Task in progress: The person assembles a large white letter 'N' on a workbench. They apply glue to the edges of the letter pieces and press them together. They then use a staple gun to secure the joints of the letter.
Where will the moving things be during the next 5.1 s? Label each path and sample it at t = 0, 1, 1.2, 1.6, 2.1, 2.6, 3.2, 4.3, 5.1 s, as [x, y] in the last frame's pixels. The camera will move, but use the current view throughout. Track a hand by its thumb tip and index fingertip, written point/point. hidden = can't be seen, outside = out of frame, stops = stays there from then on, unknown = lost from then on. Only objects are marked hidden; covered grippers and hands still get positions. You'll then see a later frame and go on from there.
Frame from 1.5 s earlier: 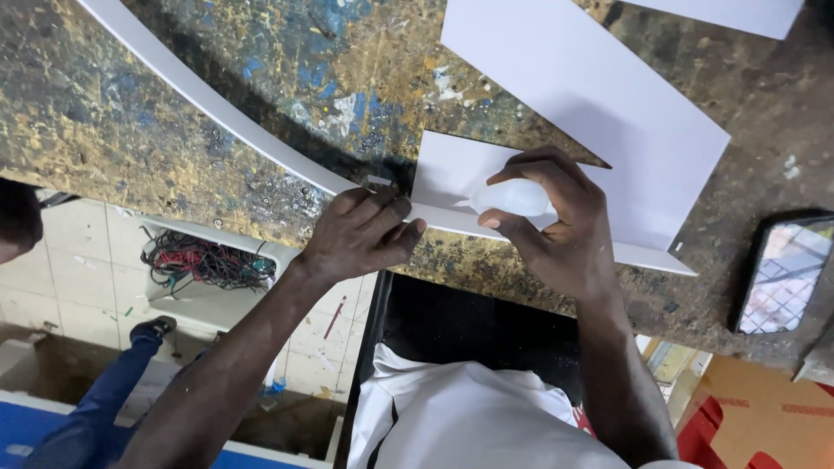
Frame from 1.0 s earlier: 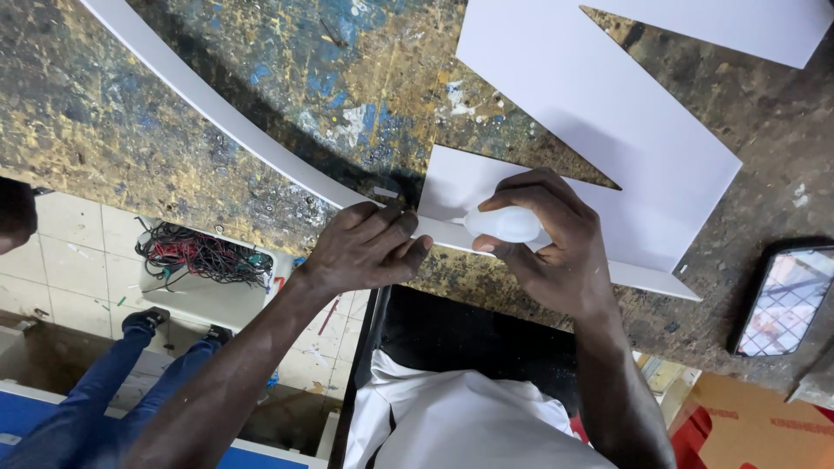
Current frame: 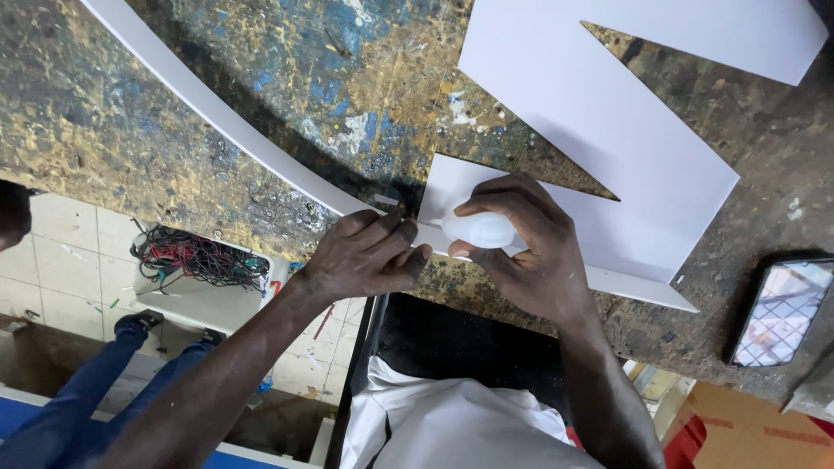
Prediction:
translucent glue bottle: [480, 229] [509, 234] [513, 236] [539, 242] [565, 249] [564, 254] [738, 324] [826, 271] outside
long white flexible strip: [293, 175] [295, 176] [299, 178] [298, 180] [300, 181] [302, 182] [276, 182] [292, 229] [300, 204]
left hand: [426, 248]/[421, 253] [425, 249]/[422, 252] [424, 247]/[420, 252] [422, 246]/[424, 251] [423, 249]/[422, 251] [421, 248]/[417, 254] [420, 241]/[412, 253] [433, 242]/[421, 254] [447, 239]/[440, 250]
right hand: [447, 241]/[459, 214] [476, 247]/[487, 222] [475, 249]/[485, 223] [501, 256]/[511, 229] [529, 262]/[536, 237] [522, 269]/[534, 239] [690, 314]/[729, 281] [700, 326]/[710, 309] [812, 245]/outside

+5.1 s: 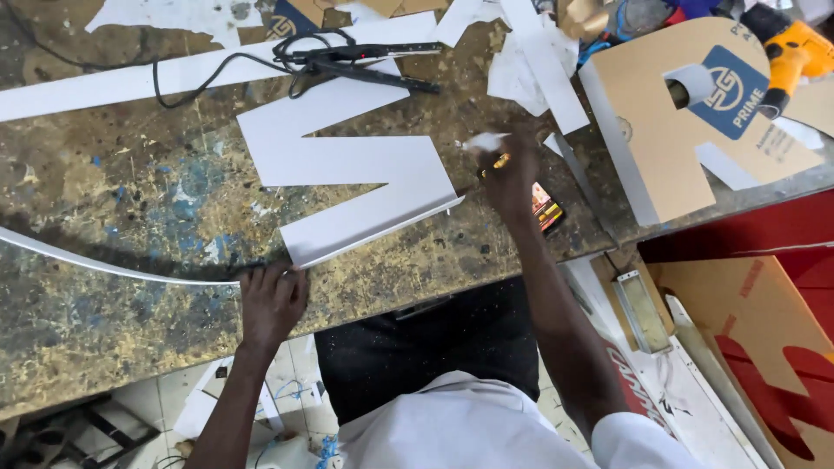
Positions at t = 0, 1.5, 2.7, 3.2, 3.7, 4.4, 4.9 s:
translucent glue bottle: [486, 142] [552, 160] stops
long white flexible strip: [182, 281] [159, 277] [195, 282] [199, 283] [184, 284] [190, 285] [182, 277]
black corded hair straightener: [358, 63] [346, 67] [356, 197] [344, 204] [381, 192] stops
flat metal ruler: [582, 182] [582, 182] [582, 182] [582, 182] [582, 182] [598, 181] [360, 198]
left hand: [303, 271]/[297, 276] [323, 274]/[320, 266] [322, 265]/[317, 254] [322, 268]/[318, 259] [325, 260]/[318, 266] [325, 262]/[319, 265] [338, 273]/[330, 253]
right hand: [469, 145]/[487, 142] [326, 87]/[354, 41] [343, 232]/[349, 190] [339, 239]/[337, 188] [379, 213]/[351, 210] [597, 194]/[611, 186] [398, 226]/[381, 196]

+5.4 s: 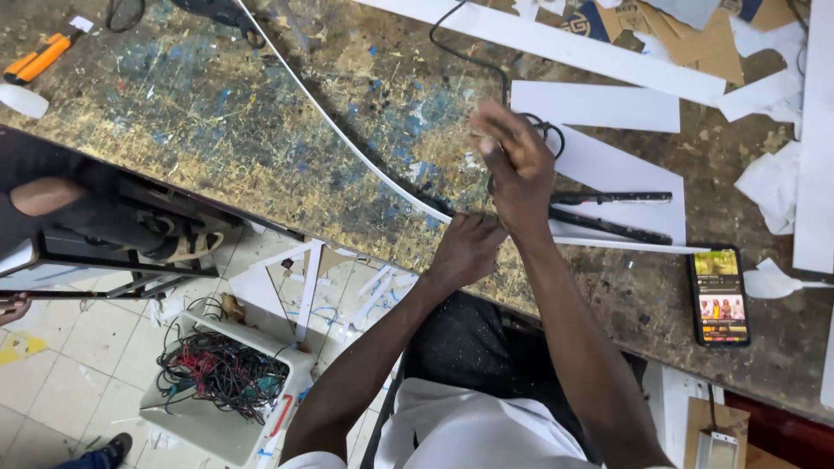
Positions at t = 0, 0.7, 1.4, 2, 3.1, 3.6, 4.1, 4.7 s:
long white flexible strip: [384, 177] [409, 192] [411, 199] stops
black corded hair straightener: [586, 211] [580, 208] [640, 193] [606, 259] [575, 262] stops
left hand: [496, 250]/[506, 237] [504, 242]/[499, 238] [490, 248]/[500, 235] [478, 249]/[499, 238] [494, 233]/[518, 209] [493, 229]/[517, 203] [493, 232]/[516, 203] [500, 233]/[520, 212]
right hand: [483, 140]/[491, 101] [595, 213]/[597, 197] [616, 204]/[658, 164] [554, 257]/[581, 214] [531, 253]/[556, 215] [528, 254]/[553, 214] [525, 250]/[551, 213] [524, 248]/[548, 211]

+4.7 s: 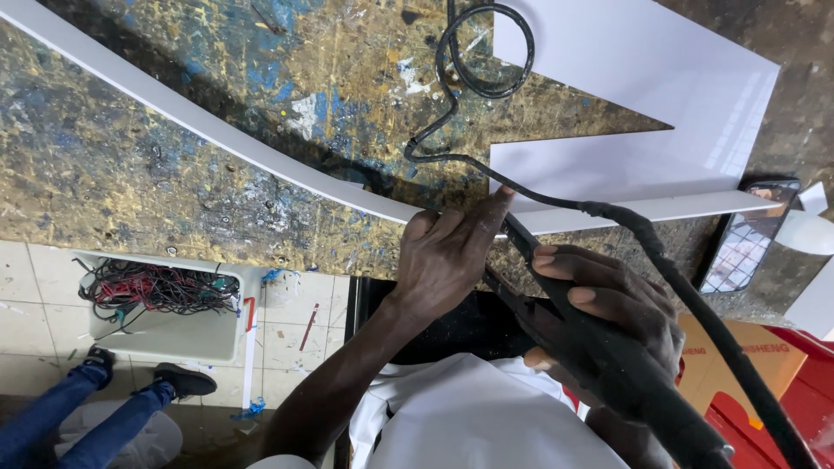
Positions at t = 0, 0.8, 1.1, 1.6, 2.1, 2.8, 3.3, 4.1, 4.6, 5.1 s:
long white flexible strip: [323, 185] [319, 182] [317, 182] [318, 181] [313, 181] [303, 193] [305, 192] [296, 173] [307, 147] [330, 118]
black corded hair straightener: [599, 347] [597, 347] [604, 352] [653, 446] outside outside outside outside outside outside
left hand: [471, 215]/[507, 190] [476, 220]/[500, 206] [475, 220]/[498, 208] [485, 224]/[500, 218] [488, 220]/[493, 201] [489, 222]/[491, 212] [505, 224]/[492, 210] [480, 214]/[486, 204] [480, 220]/[491, 214] [483, 215]/[503, 206]
right hand: [530, 360]/[579, 297] [575, 394]/[626, 299] [586, 397]/[610, 312] [541, 362]/[582, 290] [553, 362]/[620, 310] [542, 354]/[596, 289] [539, 352]/[599, 294] [552, 360]/[593, 289] [549, 369]/[576, 281] [556, 371]/[559, 315]

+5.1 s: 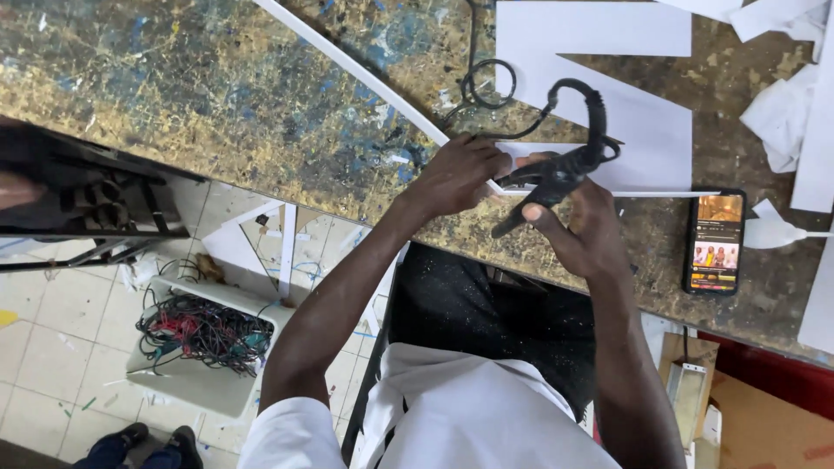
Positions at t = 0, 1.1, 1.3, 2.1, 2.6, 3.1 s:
large white cut-out letter: [593, 99] [569, 100] [566, 103] [577, 104] [535, 119] [545, 116]
long white flexible strip: [397, 104] [384, 113] [385, 111] [404, 127] [437, 158] [448, 160]
black corded hair straightener: [554, 180] [729, 84] [712, 31] [730, 67] stops
left hand: [490, 189]/[503, 173] [475, 199]/[492, 190] [474, 197]/[492, 193] [493, 214]/[517, 201] [523, 236]/[546, 226] [531, 229]/[544, 225]
right hand: [524, 203]/[524, 168] [608, 154]/[616, 112] [614, 108]/[653, 49] [612, 182]/[652, 165] [613, 167]/[643, 118] [574, 257]/[588, 222]

